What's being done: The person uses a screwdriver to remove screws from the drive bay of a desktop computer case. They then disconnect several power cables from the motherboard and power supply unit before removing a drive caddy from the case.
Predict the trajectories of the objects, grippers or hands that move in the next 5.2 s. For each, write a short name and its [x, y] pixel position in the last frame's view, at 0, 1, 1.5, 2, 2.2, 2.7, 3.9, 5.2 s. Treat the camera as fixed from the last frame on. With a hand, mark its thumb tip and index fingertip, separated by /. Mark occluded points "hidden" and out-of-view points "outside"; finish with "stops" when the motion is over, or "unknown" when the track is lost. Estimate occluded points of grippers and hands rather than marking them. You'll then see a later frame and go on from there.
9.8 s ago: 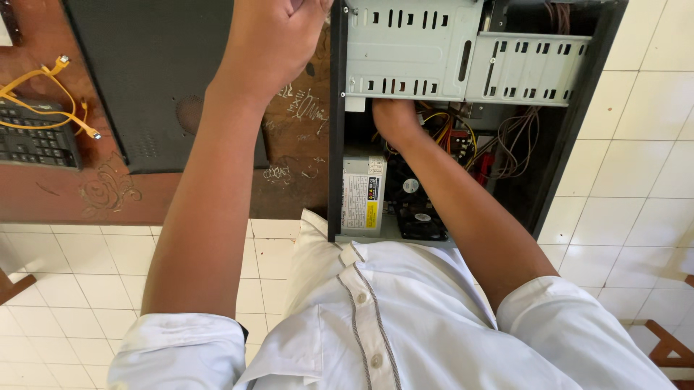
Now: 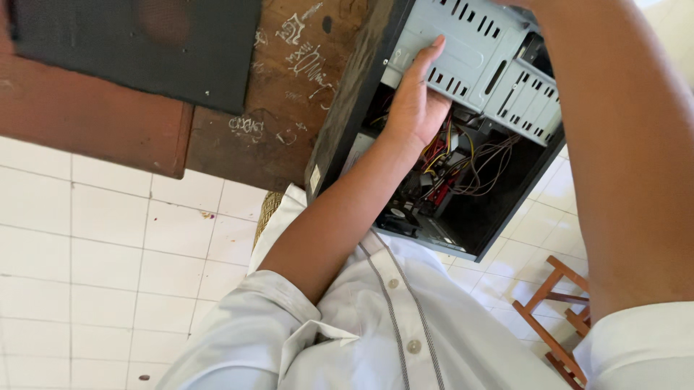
green and black screwdriver: hidden hidden hidden hidden [477, 216] [555, 129] [514, 53] [540, 31]
left hand: [443, 43]/[446, 34] [363, 169]/[380, 136] [363, 169]/[381, 135] [373, 162]/[387, 117] [387, 84]/[404, 33] [425, 130]/[434, 96] [433, 120]/[408, 63] [444, 6]/outside
right hand: outside/[620, 8] [404, 93]/[392, 76] [411, 75]/[404, 32] [433, 181]/[441, 169] [467, 240]/[475, 219] [538, 137]/[591, 144] [499, 57]/[539, 52] [526, 36]/[590, 17]

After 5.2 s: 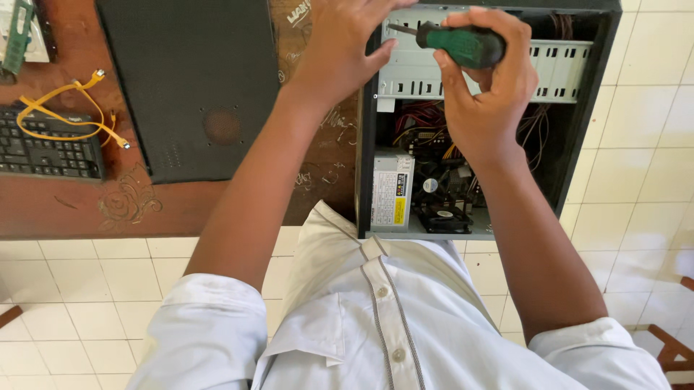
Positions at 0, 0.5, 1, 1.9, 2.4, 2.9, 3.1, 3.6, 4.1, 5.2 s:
green and black screwdriver: [447, 40] [435, 9] outside outside outside [365, 7] [368, 28] [368, 41] [371, 53] [378, 63]
left hand: [396, 36]/[403, 2] [410, 20]/[418, 12] unknown
right hand: [443, 45]/[474, 17] [440, 34]/outside [422, 115]/[418, 105] [392, 83]/[383, 50] [399, 85]/[388, 55] [398, 88]/[387, 62] [398, 89]/[387, 62] [398, 88]/[386, 64] [398, 88]/[386, 66] [398, 87]/[387, 70]

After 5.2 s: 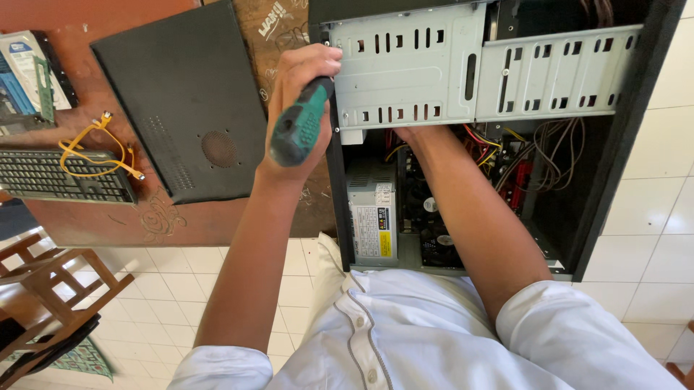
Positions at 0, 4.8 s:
green and black screwdriver: [305, 117] [315, 37]
left hand: [323, 79]/[337, 68] [353, 62]/[349, 49]
right hand: [383, 98]/[364, 82] [403, 24]/outside

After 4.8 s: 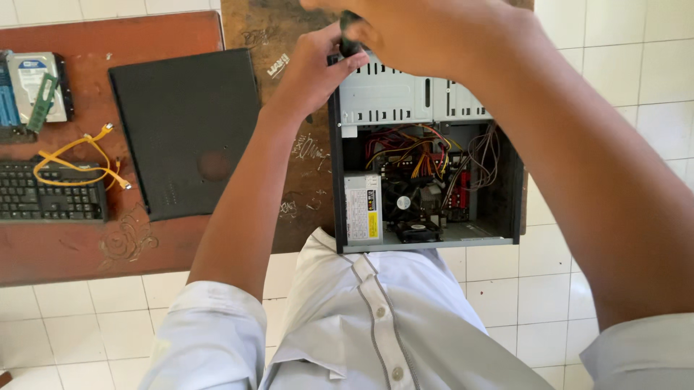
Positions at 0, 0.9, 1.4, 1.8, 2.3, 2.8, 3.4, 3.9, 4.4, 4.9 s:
green and black screwdriver: [349, 35] [363, 58] [442, 171] [490, 214] [465, 216] [540, 218] [564, 208] [577, 209] [581, 214] [577, 214]
small silver screw: hidden hidden hidden hidden hidden [452, 194] [472, 196] [491, 200] [484, 202] [483, 203]
left hand: [366, 57]/[363, 51] [301, 80]/[309, 50] [253, 201]/[243, 198] [249, 195]/[250, 197] [333, 196]/[328, 191] [452, 195]/[450, 193] [467, 198]/[467, 196] [494, 207]/[489, 202] [484, 202]/[480, 201] [479, 202]/[477, 198]
right hand: [408, 20]/[386, 2] [358, 53]/[373, 71] [462, 172]/[451, 169] [517, 227]/[503, 225] [486, 225]/[485, 211] [572, 225]/[563, 215] [604, 212]/[591, 200] [610, 218]/[603, 206] [619, 223]/[616, 211] [617, 227]/[607, 218]

